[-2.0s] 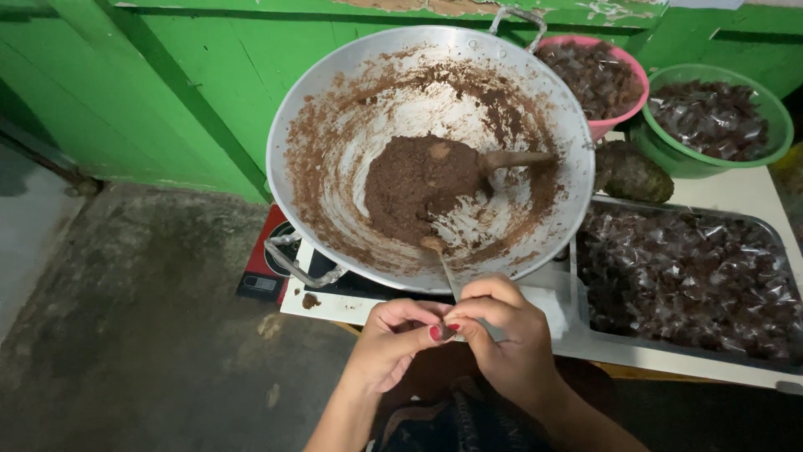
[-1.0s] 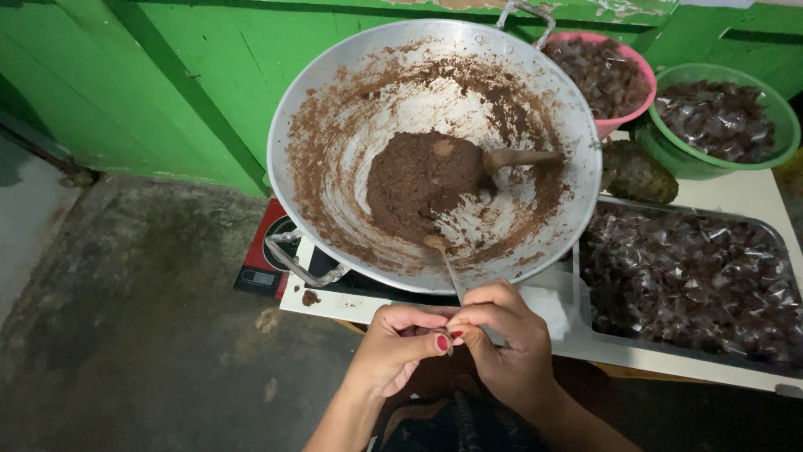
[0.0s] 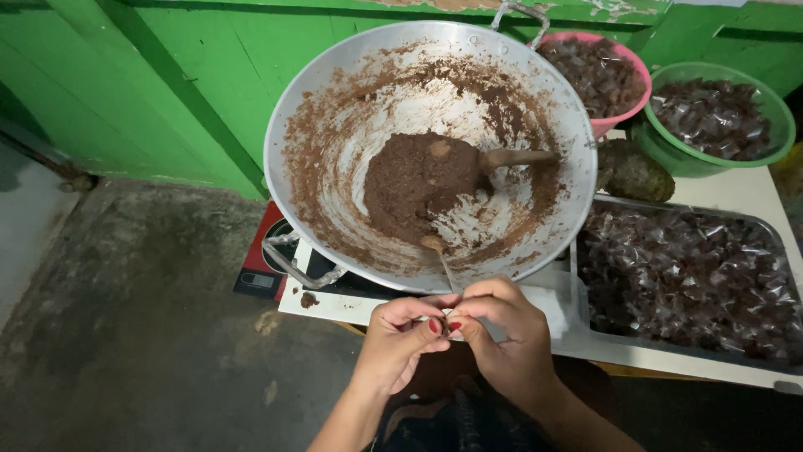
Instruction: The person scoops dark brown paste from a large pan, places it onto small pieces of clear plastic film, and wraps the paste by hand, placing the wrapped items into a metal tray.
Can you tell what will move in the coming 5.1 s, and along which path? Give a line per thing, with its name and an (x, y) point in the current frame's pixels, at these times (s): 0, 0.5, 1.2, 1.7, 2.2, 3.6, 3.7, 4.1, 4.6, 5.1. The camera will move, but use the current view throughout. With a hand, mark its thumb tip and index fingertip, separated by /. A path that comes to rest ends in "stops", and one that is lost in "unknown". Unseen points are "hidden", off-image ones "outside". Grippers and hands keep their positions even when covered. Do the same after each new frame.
brown paste wrapped in clear film: (445, 326) (447, 324) (454, 313) (471, 323) (478, 325) (463, 335) (464, 336) (467, 337) (471, 336) (479, 333)
left hand: (440, 325)/(441, 316) (428, 306)/(430, 289) (450, 323)/(449, 314) (452, 309)/(456, 301) (462, 326)/(461, 311) (452, 337)/(455, 325) (454, 338)/(456, 326) (459, 343)/(458, 328) (465, 345)/(463, 327) (474, 338)/(476, 329)
right hand: (458, 317)/(453, 316) (466, 310)/(461, 313) (465, 311)/(465, 312) (473, 360)/(473, 309) (484, 328)/(476, 315) (471, 341)/(466, 326) (471, 337)/(465, 329) (468, 349)/(468, 325) (478, 336)/(472, 341) (482, 337)/(478, 328)

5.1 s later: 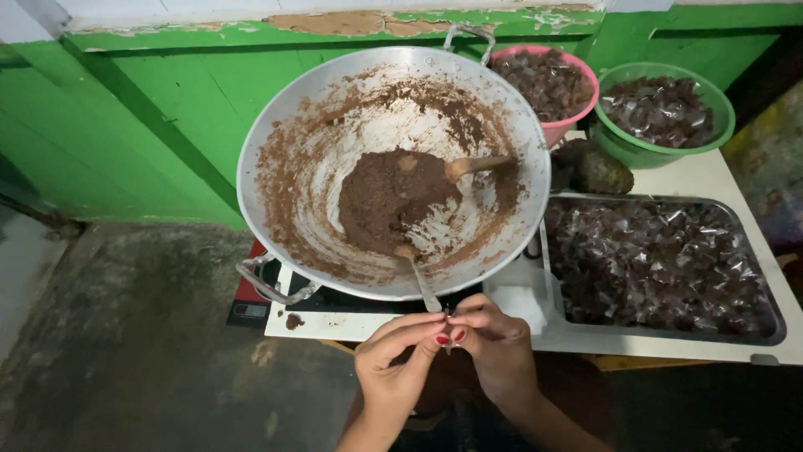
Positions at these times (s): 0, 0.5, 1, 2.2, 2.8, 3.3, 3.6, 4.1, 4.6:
left hand: (441, 333)/(443, 326) (452, 341)/(445, 319) (450, 342)/(444, 320) (441, 333)/(443, 328) (449, 341)/(449, 332) (446, 341)/(448, 335) (445, 342)/(447, 335) (446, 342)/(432, 314) (448, 343)/(387, 297)
right hand: (453, 334)/(449, 326) (465, 325)/(460, 318) (460, 332)/(452, 331) (466, 336)/(452, 320) (457, 342)/(455, 333) (456, 346)/(453, 337) (455, 346)/(452, 337) (458, 338)/(454, 332) (458, 347)/(457, 340)

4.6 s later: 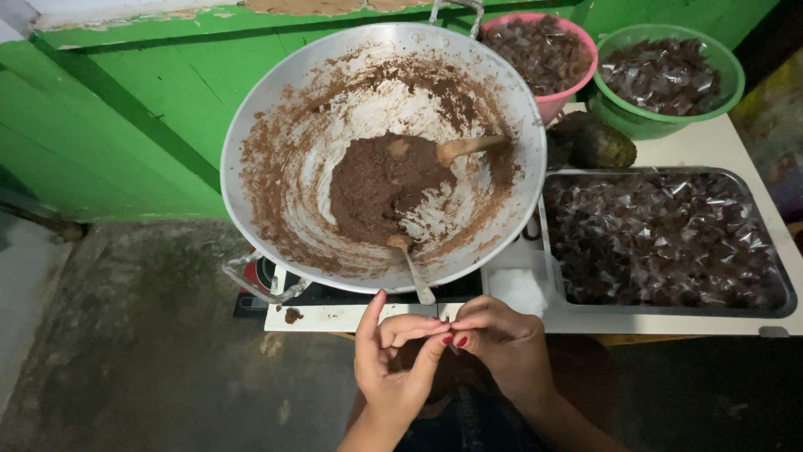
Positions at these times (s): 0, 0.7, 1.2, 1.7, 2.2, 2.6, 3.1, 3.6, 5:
brown paste wrapped in clear film: (450, 331) (450, 333) (454, 330) (451, 320) (452, 310) (450, 319) (455, 328) (461, 334) (489, 331)
left hand: (444, 337)/(378, 294) (437, 331)/(361, 278) (446, 330)/(386, 275) (457, 345)/(415, 290) (441, 319)/(440, 310) (434, 328)/(439, 320) (447, 334)/(447, 328) (450, 338)/(453, 331) (500, 368)/(481, 327)
right hand: (454, 340)/(453, 333) (454, 337)/(455, 333) (459, 335)/(458, 330) (464, 322)/(464, 320) (482, 323)/(463, 317) (461, 326)/(453, 295) (460, 335)/(459, 325) (468, 337)/(463, 332) (498, 334)/(491, 326)

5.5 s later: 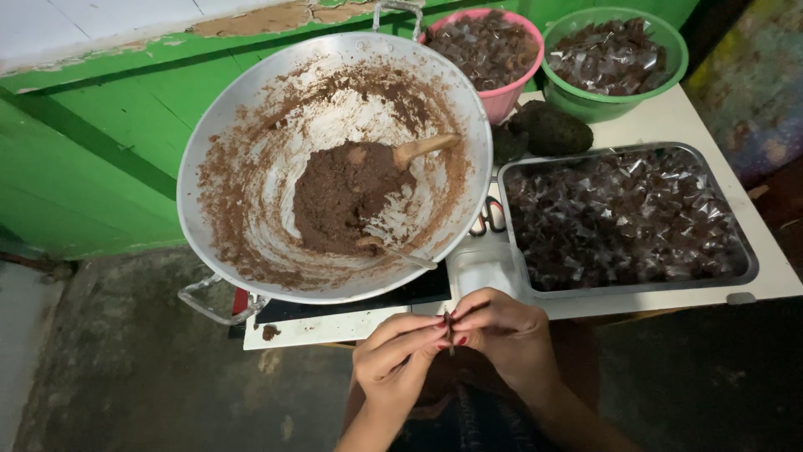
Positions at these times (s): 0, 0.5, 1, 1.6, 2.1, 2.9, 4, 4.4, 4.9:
brown paste wrapped in clear film: (449, 330) (450, 327) (451, 325) (452, 326) (453, 326) (462, 326) (586, 264) hidden hidden
left hand: (443, 340)/(443, 329) (441, 331)/(444, 324) (441, 328)/(443, 321) (441, 328)/(446, 323) (442, 329)/(446, 322) (446, 318)/(432, 285) (454, 339)/(456, 336) (479, 350)/(480, 346) (482, 360)/(472, 363)
right hand: (454, 336)/(454, 334) (452, 334)/(453, 332) (456, 335)/(455, 322) (458, 328)/(455, 327) (458, 328)/(456, 329) (470, 324)/(466, 314) (576, 253)/(577, 248) (589, 257)/(594, 241) (482, 291)/(482, 288)

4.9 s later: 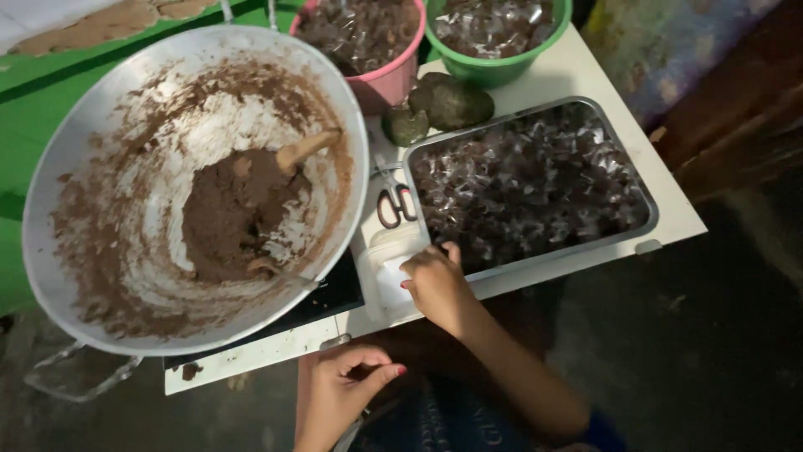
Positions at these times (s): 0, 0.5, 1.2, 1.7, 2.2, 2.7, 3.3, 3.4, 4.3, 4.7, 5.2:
clear plastic film square with paste: hidden (388, 271) (371, 312) (304, 367) (283, 359) (291, 352) (293, 350) (292, 352) (198, 295) stops
small metal spoon: (282, 272) (282, 272) (282, 272) (282, 272) (280, 266) (238, 236) (274, 240) (287, 242) (218, 326) (217, 329) (222, 279)
left hand: (399, 364)/(390, 369) (374, 352)/(376, 348) (363, 314)/(362, 300) (281, 349)/(302, 351) (273, 357)/(279, 351) (278, 353)/(285, 334) (281, 351)/(289, 343) (278, 355)/(288, 337) (182, 332)/(187, 298) (185, 333)/(191, 298) (182, 340)/(190, 303)
right hand: (408, 284)/(406, 280) (407, 278)/(400, 281) (381, 301)/(375, 331) (320, 299)/(318, 252) (294, 273)/(299, 263) (253, 237)/(243, 236) (295, 228)/(289, 234) (317, 223)/(304, 226) (283, 360)/(268, 342) (276, 372)/(260, 358) (296, 293)/(280, 289)

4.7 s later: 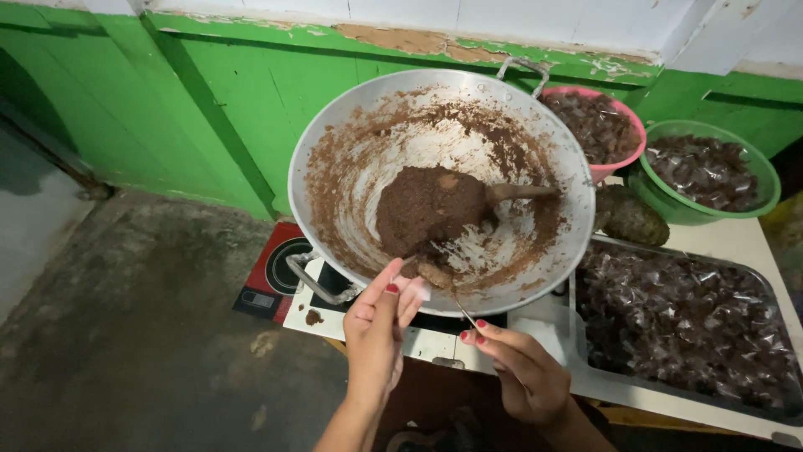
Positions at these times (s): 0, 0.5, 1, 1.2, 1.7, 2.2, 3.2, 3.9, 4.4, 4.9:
clear plastic film square with paste: (412, 271) (411, 269) (390, 273) (394, 272) (410, 271) (417, 274) (418, 277) (414, 284) (425, 294) (447, 316)
small metal spoon: (455, 300) (483, 264) (451, 237) (457, 244) (503, 276) (466, 295) (471, 291) (456, 272) (456, 277) (459, 283)
left hand: (393, 288)/(398, 262) (389, 292)/(394, 265) (371, 297)/(372, 272) (375, 296)/(375, 270) (393, 293)/(393, 269) (400, 295)/(401, 270) (399, 299)/(403, 274) (397, 309)/(401, 280) (407, 316)/(414, 287) (421, 330)/(435, 305)
right hand: (495, 361)/(478, 342) (549, 306)/(526, 296) (466, 250)/(448, 245) (477, 261)/(456, 255) (572, 301)/(553, 295) (525, 335)/(491, 323) (533, 340)/(503, 325) (477, 295)/(457, 289) (460, 315)/(452, 294) (481, 321)/(488, 294)

